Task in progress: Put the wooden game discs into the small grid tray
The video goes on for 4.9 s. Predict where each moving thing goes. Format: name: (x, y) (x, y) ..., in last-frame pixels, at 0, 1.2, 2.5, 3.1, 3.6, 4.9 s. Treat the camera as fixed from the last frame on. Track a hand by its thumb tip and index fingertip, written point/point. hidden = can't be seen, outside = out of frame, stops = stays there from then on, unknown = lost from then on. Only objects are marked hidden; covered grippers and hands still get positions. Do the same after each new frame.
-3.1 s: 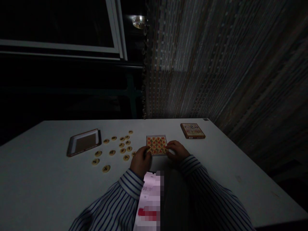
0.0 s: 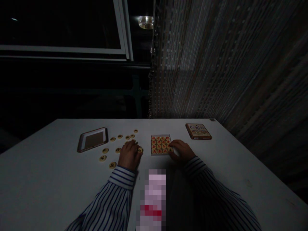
round wooden game disc: (140, 150) (154, 143) (161, 145) (164, 149) (169, 146) (169, 150)
left hand: (141, 152)/(140, 147) (158, 145)/(154, 141) (160, 146)/(160, 141) (163, 148)/(163, 146) (154, 145)/(154, 143) (153, 149)/(155, 146)

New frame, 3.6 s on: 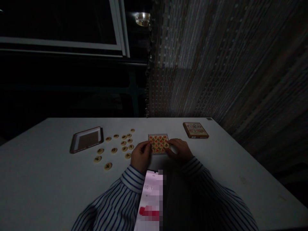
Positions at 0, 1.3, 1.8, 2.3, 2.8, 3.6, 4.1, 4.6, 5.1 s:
left hand: (151, 145)/(152, 143) (150, 149)/(152, 145) (155, 150)/(156, 147) (159, 151)/(160, 147) stops

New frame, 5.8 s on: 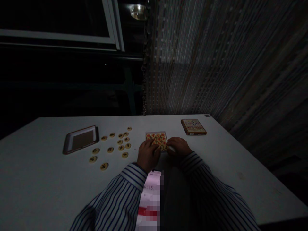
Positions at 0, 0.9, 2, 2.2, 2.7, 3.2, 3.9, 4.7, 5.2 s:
round wooden game disc: (125, 155) (125, 155) hidden hidden (125, 154) (126, 155) (128, 151) stops
left hand: (158, 149)/(159, 146) (149, 142)/(150, 141) (124, 150)/(122, 149) (125, 153)/(123, 149) (126, 156)/(123, 152) (126, 156)/(124, 152) (130, 153)/(128, 149) (133, 152)/(130, 150) (133, 153)/(133, 149)
right hand: (168, 150)/(166, 145) (174, 140)/(172, 139) (158, 140)/(155, 138) (148, 147)/(146, 144) (149, 151)/(146, 150) stops

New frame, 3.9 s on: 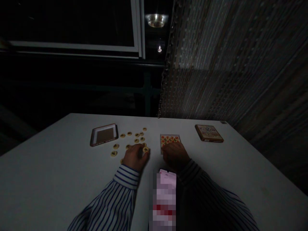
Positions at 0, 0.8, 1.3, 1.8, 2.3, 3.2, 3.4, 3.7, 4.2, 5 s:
round wooden game disc: (145, 150) (148, 150) (148, 150) (151, 144) (158, 139) (160, 142) (160, 142) (160, 141) (163, 140) (167, 144)
left hand: (147, 151)/(145, 148) (150, 151)/(147, 149) (150, 152)/(149, 149) (155, 147)/(153, 143) (163, 140)/(159, 136) (161, 140)/(158, 140) (161, 140)/(158, 140) (160, 140)/(158, 140) (162, 140)/(161, 139) (166, 143)/(165, 142)
right hand: (165, 151)/(162, 150) (165, 151)/(163, 150) (165, 151)/(163, 150) (166, 150)/(163, 149) (169, 148)/(167, 146) (169, 143)/(167, 142) (170, 142)/(168, 141) (172, 142)/(169, 141) (170, 144)/(168, 143) (167, 146)/(166, 142)

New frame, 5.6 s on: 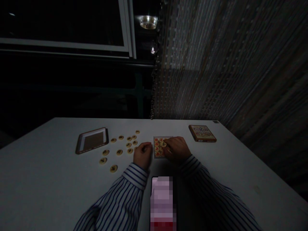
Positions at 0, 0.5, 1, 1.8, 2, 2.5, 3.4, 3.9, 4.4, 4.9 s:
round wooden game disc: (164, 144) (164, 148) (164, 151) hidden hidden hidden hidden hidden hidden hidden
right hand: (164, 148)/(164, 142) (165, 153)/(163, 146) (165, 156)/(163, 149) (165, 156)/(163, 149) (165, 155)/(164, 150) (165, 156)/(164, 151) (165, 156)/(164, 151) (168, 156)/(167, 151) (169, 156)/(167, 151) (169, 152)/(169, 151)

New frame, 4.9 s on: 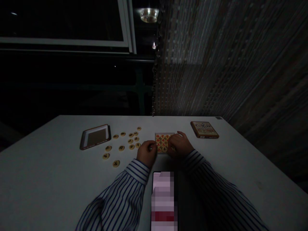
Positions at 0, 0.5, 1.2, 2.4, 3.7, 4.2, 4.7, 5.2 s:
round wooden game disc: (138, 145) (138, 146) (139, 146) (146, 144) (154, 137) (157, 138) (157, 141) (156, 138)
left hand: (155, 145)/(156, 143) (140, 143)/(140, 140) (139, 147)/(137, 145) (148, 145)/(146, 143) (154, 137)/(153, 136) (157, 139)/(155, 136) stops
right hand: (170, 148)/(170, 147) (169, 148)/(168, 147) (167, 149)/(166, 148) (167, 149)/(165, 147) (162, 137)/(160, 135) (160, 140)/(157, 136) stops

